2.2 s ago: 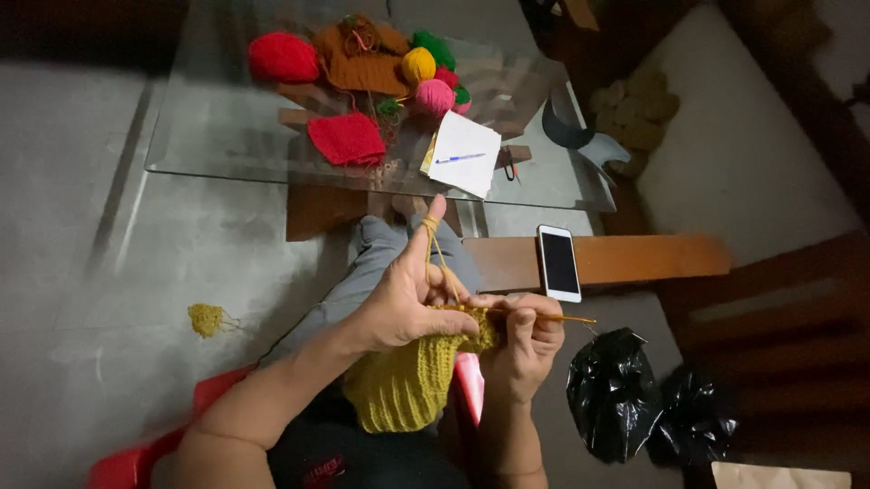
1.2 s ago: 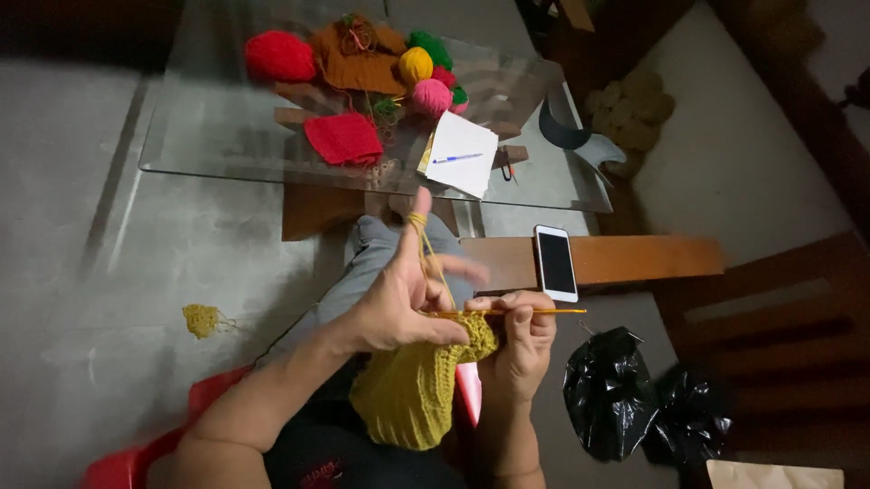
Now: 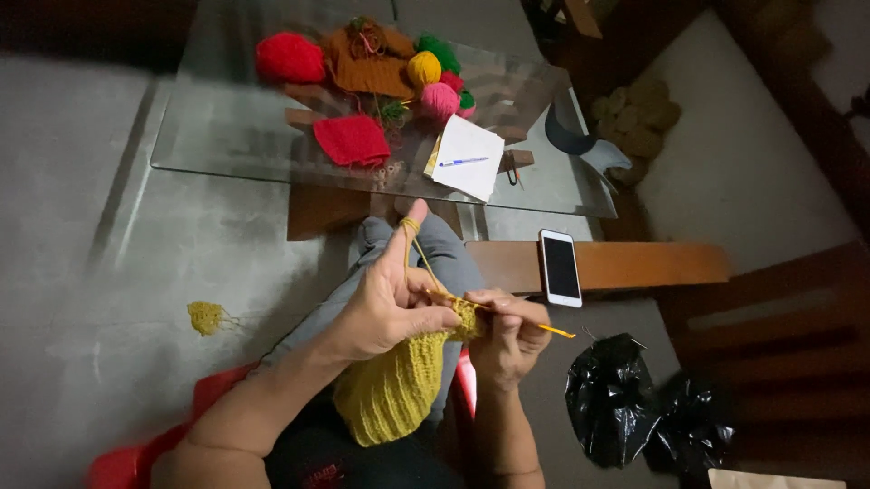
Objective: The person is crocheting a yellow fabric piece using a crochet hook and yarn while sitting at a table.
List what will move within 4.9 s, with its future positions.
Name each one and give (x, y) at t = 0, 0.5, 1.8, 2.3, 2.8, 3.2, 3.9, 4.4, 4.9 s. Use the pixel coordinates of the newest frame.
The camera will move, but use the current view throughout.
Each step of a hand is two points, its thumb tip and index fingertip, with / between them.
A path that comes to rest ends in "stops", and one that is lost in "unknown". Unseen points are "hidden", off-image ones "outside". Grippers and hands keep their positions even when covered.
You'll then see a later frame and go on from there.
orange metal crochet hook: (500, 314) (531, 328) (531, 331) (531, 327) (532, 336) (522, 319) (522, 312) (515, 301) (477, 328)
left hand: (461, 324)/(420, 209) (450, 331)/(443, 218) (449, 315)/(450, 226) (451, 320)/(454, 236) (450, 328)/(459, 248) (459, 328)/(450, 230) (446, 334)/(462, 244) (452, 326)/(461, 238) (458, 324)/(446, 234)
right hand: (517, 317)/(497, 309) (549, 336)/(526, 324) (545, 339)/(525, 327) (546, 337)/(527, 324) (542, 346)/(522, 335) (532, 325)/(510, 313) (543, 316)/(518, 309) (537, 300)/(512, 299) (463, 335)/(469, 323)

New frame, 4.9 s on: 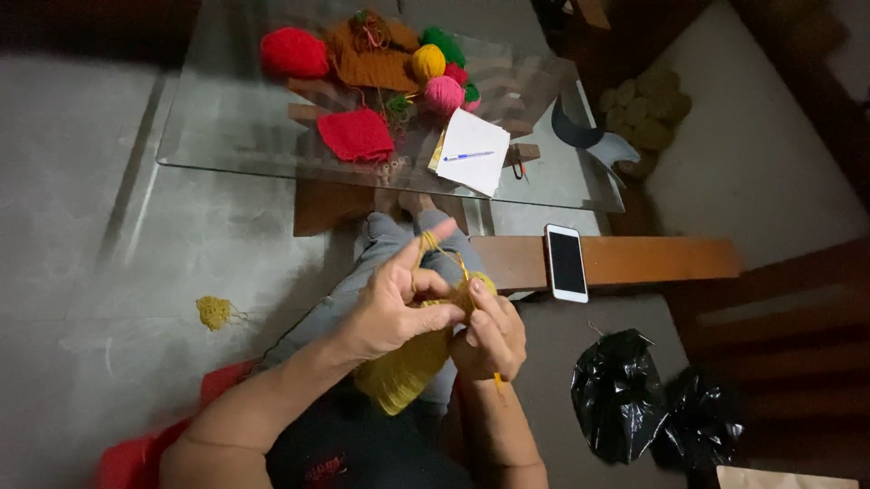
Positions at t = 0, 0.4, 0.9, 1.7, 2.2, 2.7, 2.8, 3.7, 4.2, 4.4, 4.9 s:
yellow crocheted fabric piece: (406, 364) (398, 361) (386, 360) (394, 357) (379, 363) (377, 363) (378, 363) (389, 360) (390, 361) (395, 365) (397, 363)
orange metal crochet hook: (480, 322) (509, 286) (509, 295) (482, 308) (469, 326) (486, 319) (489, 319) (506, 311) (510, 299) (486, 294) (500, 306)
left hand: (461, 318)/(449, 228) (452, 323)/(450, 239) (441, 312)/(445, 245) (427, 292)/(444, 250) (440, 303)/(430, 225) (438, 300)/(437, 244) (439, 299)/(438, 245) (445, 297)/(437, 229) (442, 298)/(438, 233) (453, 309)/(442, 233) (451, 312)/(435, 230)
right hand: (466, 329)/(472, 317) (534, 285)/(513, 281) (537, 297)/(516, 291) (483, 306)/(459, 319) (447, 325)/(450, 303) (499, 332)/(481, 311) (502, 333)/(484, 313) (519, 324)/(500, 308) (529, 305)/(505, 294) (500, 301)/(477, 291) (509, 304)/(492, 291)

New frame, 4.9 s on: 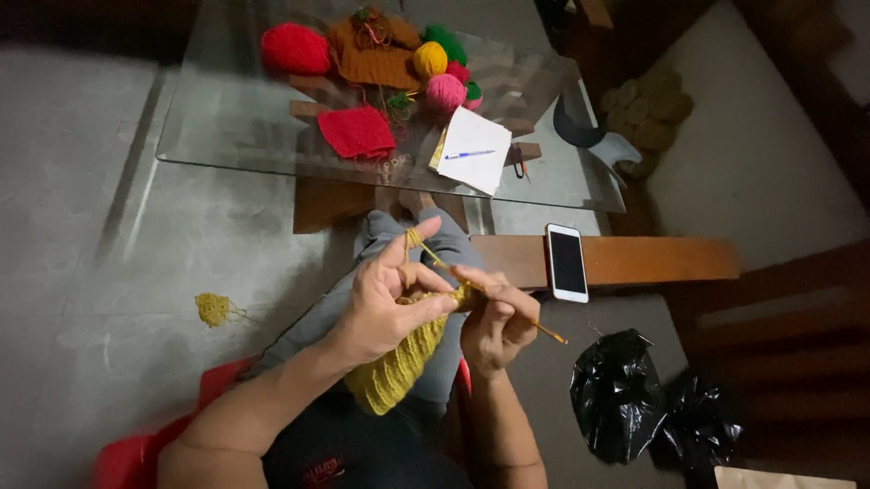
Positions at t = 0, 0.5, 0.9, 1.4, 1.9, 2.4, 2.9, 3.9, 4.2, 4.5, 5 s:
yellow crocheted fabric piece: (398, 361) (385, 355) (381, 354) (396, 359) (383, 348) (395, 356) (405, 352) (389, 359) (405, 354) (386, 358) (383, 355)
orange metal crochet hook: (502, 304) (500, 280) (484, 295) (462, 335) (506, 340) (502, 297) (505, 283) (488, 310) (462, 322) (474, 322) (495, 334)
left hand: (453, 310)/(437, 228) (438, 312)/(442, 240) (430, 298)/(439, 243) (432, 295)/(431, 230) (429, 287)/(425, 237) (446, 299)/(444, 251) (448, 297)/(450, 244) (436, 286)/(439, 255) (431, 283)/(430, 235) (442, 302)/(438, 241) (435, 294)/(438, 254)
right hand: (511, 303)/(494, 290) (526, 275)/(505, 274) (521, 302)/(496, 300) (443, 338)/(447, 315) (508, 345)/(487, 328) (517, 299)/(494, 290) (529, 282)/(506, 278) (500, 331)/(490, 311) (448, 320)/(448, 305) (467, 330)/(456, 308) (512, 339)/(486, 334)

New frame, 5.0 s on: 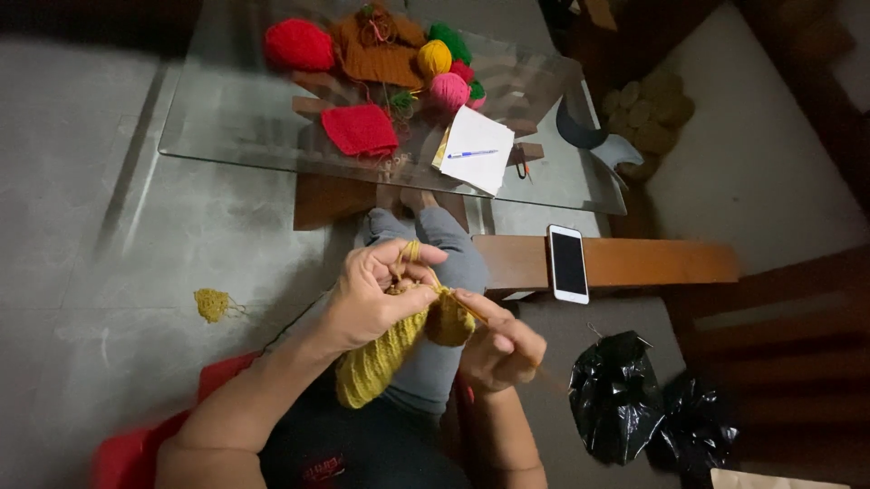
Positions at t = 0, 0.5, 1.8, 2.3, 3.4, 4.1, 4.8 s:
yellow crocheted fabric piece: (385, 353) (393, 353) (396, 374) (397, 348) (408, 367) (380, 356) (384, 358)
orange metal crochet hook: (498, 334) (504, 312) (486, 312) (507, 315) (493, 309) (525, 328) (518, 337)
left hand: (438, 293)/(442, 253) (438, 294)/(442, 253) (460, 297)/(461, 266) (450, 299)/(448, 236) (456, 296)/(420, 208) (438, 301)/(435, 208) (433, 297)/(446, 215)
right hand: (515, 340)/(489, 334) (510, 314)/(488, 303) (463, 303)/(464, 290) (511, 323)/(488, 303) (487, 326)/(475, 302) (533, 336)/(510, 322) (522, 348)/(503, 331)

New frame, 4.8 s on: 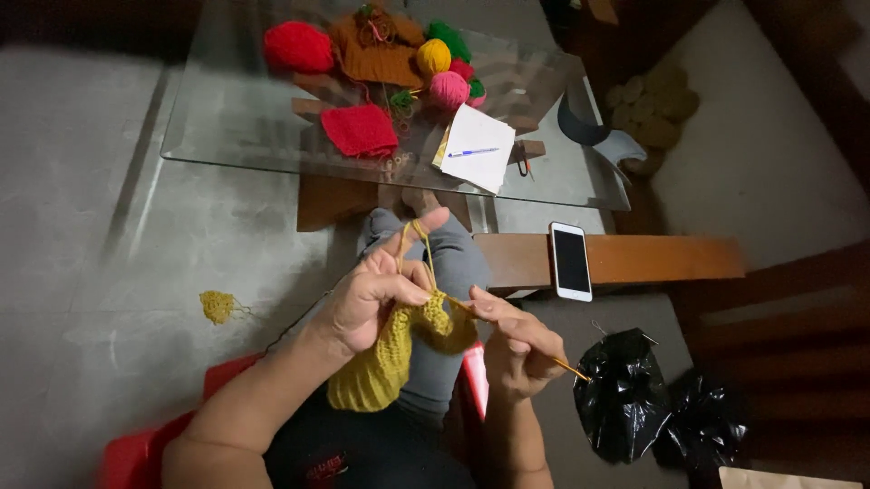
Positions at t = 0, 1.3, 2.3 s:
yellow crocheted fabric piece: (382, 359) (402, 346) (400, 349)
orange metal crochet hook: (517, 337) (531, 293) (526, 296)
left hand: (430, 298)/(443, 215) (440, 278)/(427, 213) (450, 283)/(447, 262)
right hand: (520, 348)/(501, 330) (543, 295)/(520, 287) (530, 296)/(511, 290)

